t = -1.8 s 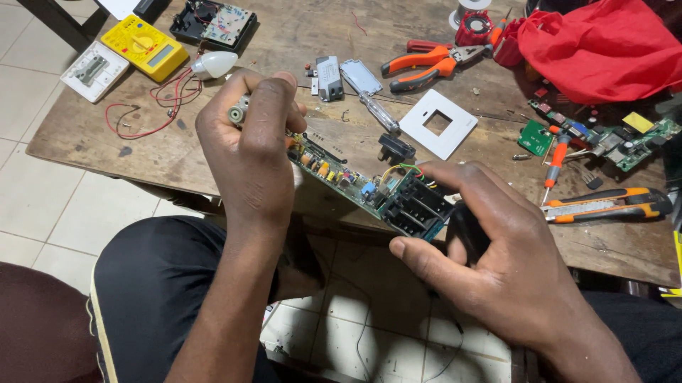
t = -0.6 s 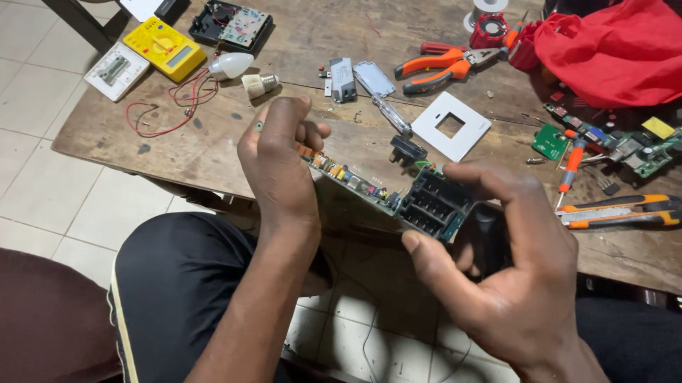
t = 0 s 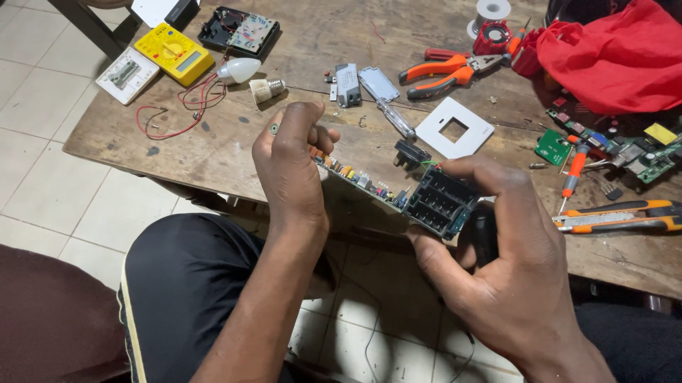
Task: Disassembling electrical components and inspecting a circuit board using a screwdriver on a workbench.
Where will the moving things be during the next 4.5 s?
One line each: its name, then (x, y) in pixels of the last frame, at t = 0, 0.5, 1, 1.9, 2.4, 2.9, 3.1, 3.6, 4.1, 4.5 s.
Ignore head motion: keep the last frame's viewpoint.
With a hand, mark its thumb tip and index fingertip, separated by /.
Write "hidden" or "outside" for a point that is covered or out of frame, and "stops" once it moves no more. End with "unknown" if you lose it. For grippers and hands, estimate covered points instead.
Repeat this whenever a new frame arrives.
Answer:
large green circuit board: (375, 189) (391, 179) (427, 168) (375, 141) (382, 144) (379, 141) (378, 147) (396, 160) (413, 165) (417, 165)
black-handled screwdriver: (485, 234) (514, 226) (552, 208) (495, 237) (470, 249) (471, 250) (496, 213) (477, 223) (459, 228) (464, 227)
left hand: (308, 105)/(314, 130) (321, 90)/(339, 117) (349, 116)/(366, 132) (313, 123)/(317, 121) (317, 89)/(343, 91) (309, 95)/(338, 88) (314, 98)/(338, 103) (350, 107)/(361, 123) (410, 134)/(389, 128) (413, 137)/(394, 127)
right hand: (429, 241)/(452, 171) (446, 230)/(484, 156) (490, 213)/(518, 132) (424, 258)/(403, 182) (438, 241)/(430, 220) (433, 254)/(424, 228) (460, 232)/(460, 173) (452, 225)/(455, 231) (443, 232)/(446, 234) (447, 229)/(449, 235)

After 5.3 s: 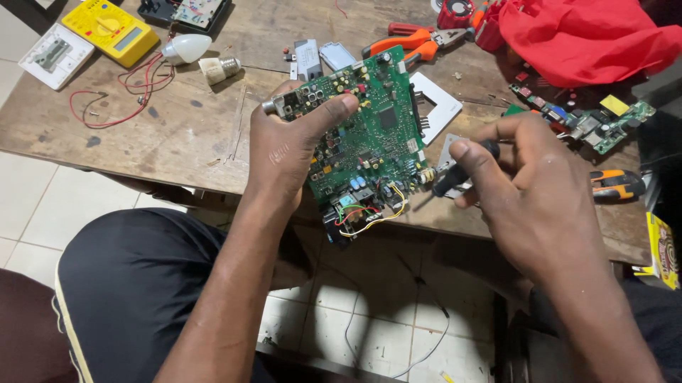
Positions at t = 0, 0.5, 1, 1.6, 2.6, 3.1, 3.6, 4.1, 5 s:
black-handled screwdriver: (452, 179) (435, 179) (433, 182) (440, 185) (427, 174) (415, 183) (407, 193) (394, 192) (387, 211)
left hand: (348, 106)/(338, 95) (341, 108)/(336, 103) (339, 106)/(334, 101) (349, 104)/(343, 93) (321, 71)/(355, 88) (306, 66)/(354, 85) (304, 66)/(350, 104) (285, 65)/(359, 83) (325, 90)/(353, 84)
right hand: (461, 152)/(478, 149) (442, 156)/(449, 152) (444, 164)/(448, 155) (455, 162)/(461, 163) (458, 159)/(447, 164) (446, 168)/(436, 174) (434, 179)/(421, 180) (423, 185)/(412, 184) (405, 220)/(421, 229)

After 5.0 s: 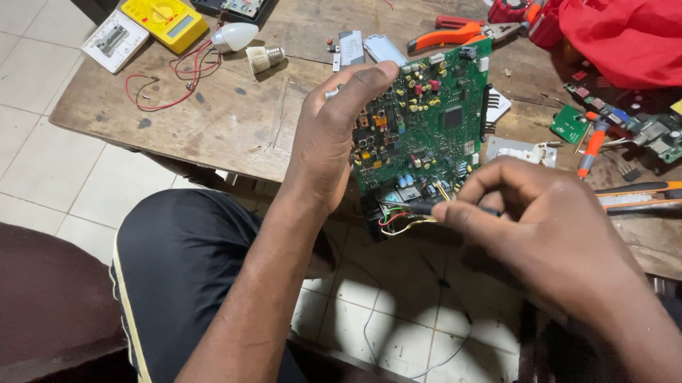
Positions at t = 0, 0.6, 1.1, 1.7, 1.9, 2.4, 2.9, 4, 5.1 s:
black-handled screwdriver: (428, 207) (421, 230) (425, 221) (422, 223) (425, 222) (422, 221) (420, 221) (468, 191) (488, 185)
left hand: (381, 80)/(404, 76) (374, 73)/(400, 69) (380, 82)/(402, 80) (382, 83)/(404, 79) (384, 83)/(406, 80) (382, 84)/(404, 84) (383, 75)/(399, 74) (378, 69)/(397, 66) (370, 78)/(387, 78)
right hand: (447, 217)/(463, 228) (425, 252)/(431, 229) (426, 242)/(432, 228) (414, 239)/(429, 233) (413, 236)/(434, 227) (420, 232)/(427, 217) (415, 233)/(424, 218) (456, 196)/(471, 185) (469, 182)/(484, 186)

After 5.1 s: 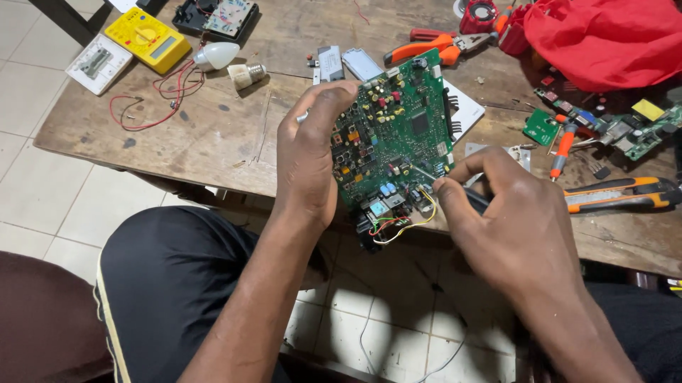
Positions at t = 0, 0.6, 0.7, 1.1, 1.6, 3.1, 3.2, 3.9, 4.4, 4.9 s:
black-handled screwdriver: (465, 193) (448, 200) (450, 200) (494, 182) (477, 187) (487, 185) stops
left hand: (343, 95)/(362, 94) (355, 104)/(361, 91) (357, 106)/(361, 90) (351, 107)/(355, 90) (354, 109)/(350, 91) (356, 112)/(352, 93) (359, 113)/(353, 93) (351, 112)/(347, 94) (359, 114)/(354, 95) (357, 112)/(351, 96)
right hand: (446, 190)/(461, 194) (435, 197)/(448, 188) (435, 196)/(447, 190) (471, 178)/(478, 189) (457, 181)/(471, 187) (468, 180)/(481, 187) (468, 181)/(479, 182) (464, 178)/(476, 182) (463, 179)/(477, 182) (464, 181)/(478, 189)

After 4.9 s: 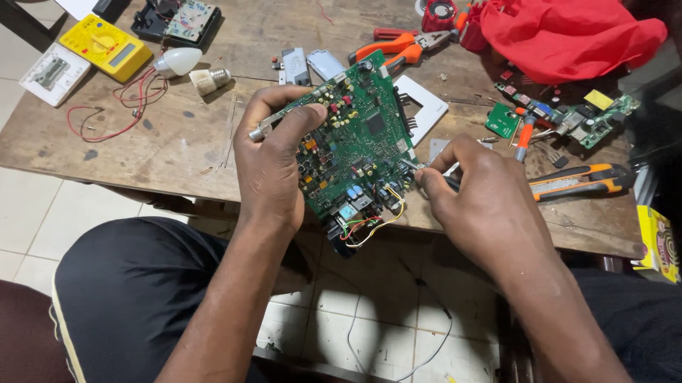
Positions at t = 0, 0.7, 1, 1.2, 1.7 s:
left hand: (315, 115)/(309, 99) (304, 108)/(309, 97) (302, 106)/(309, 101) (301, 103)/(308, 98) (299, 100)/(307, 98)

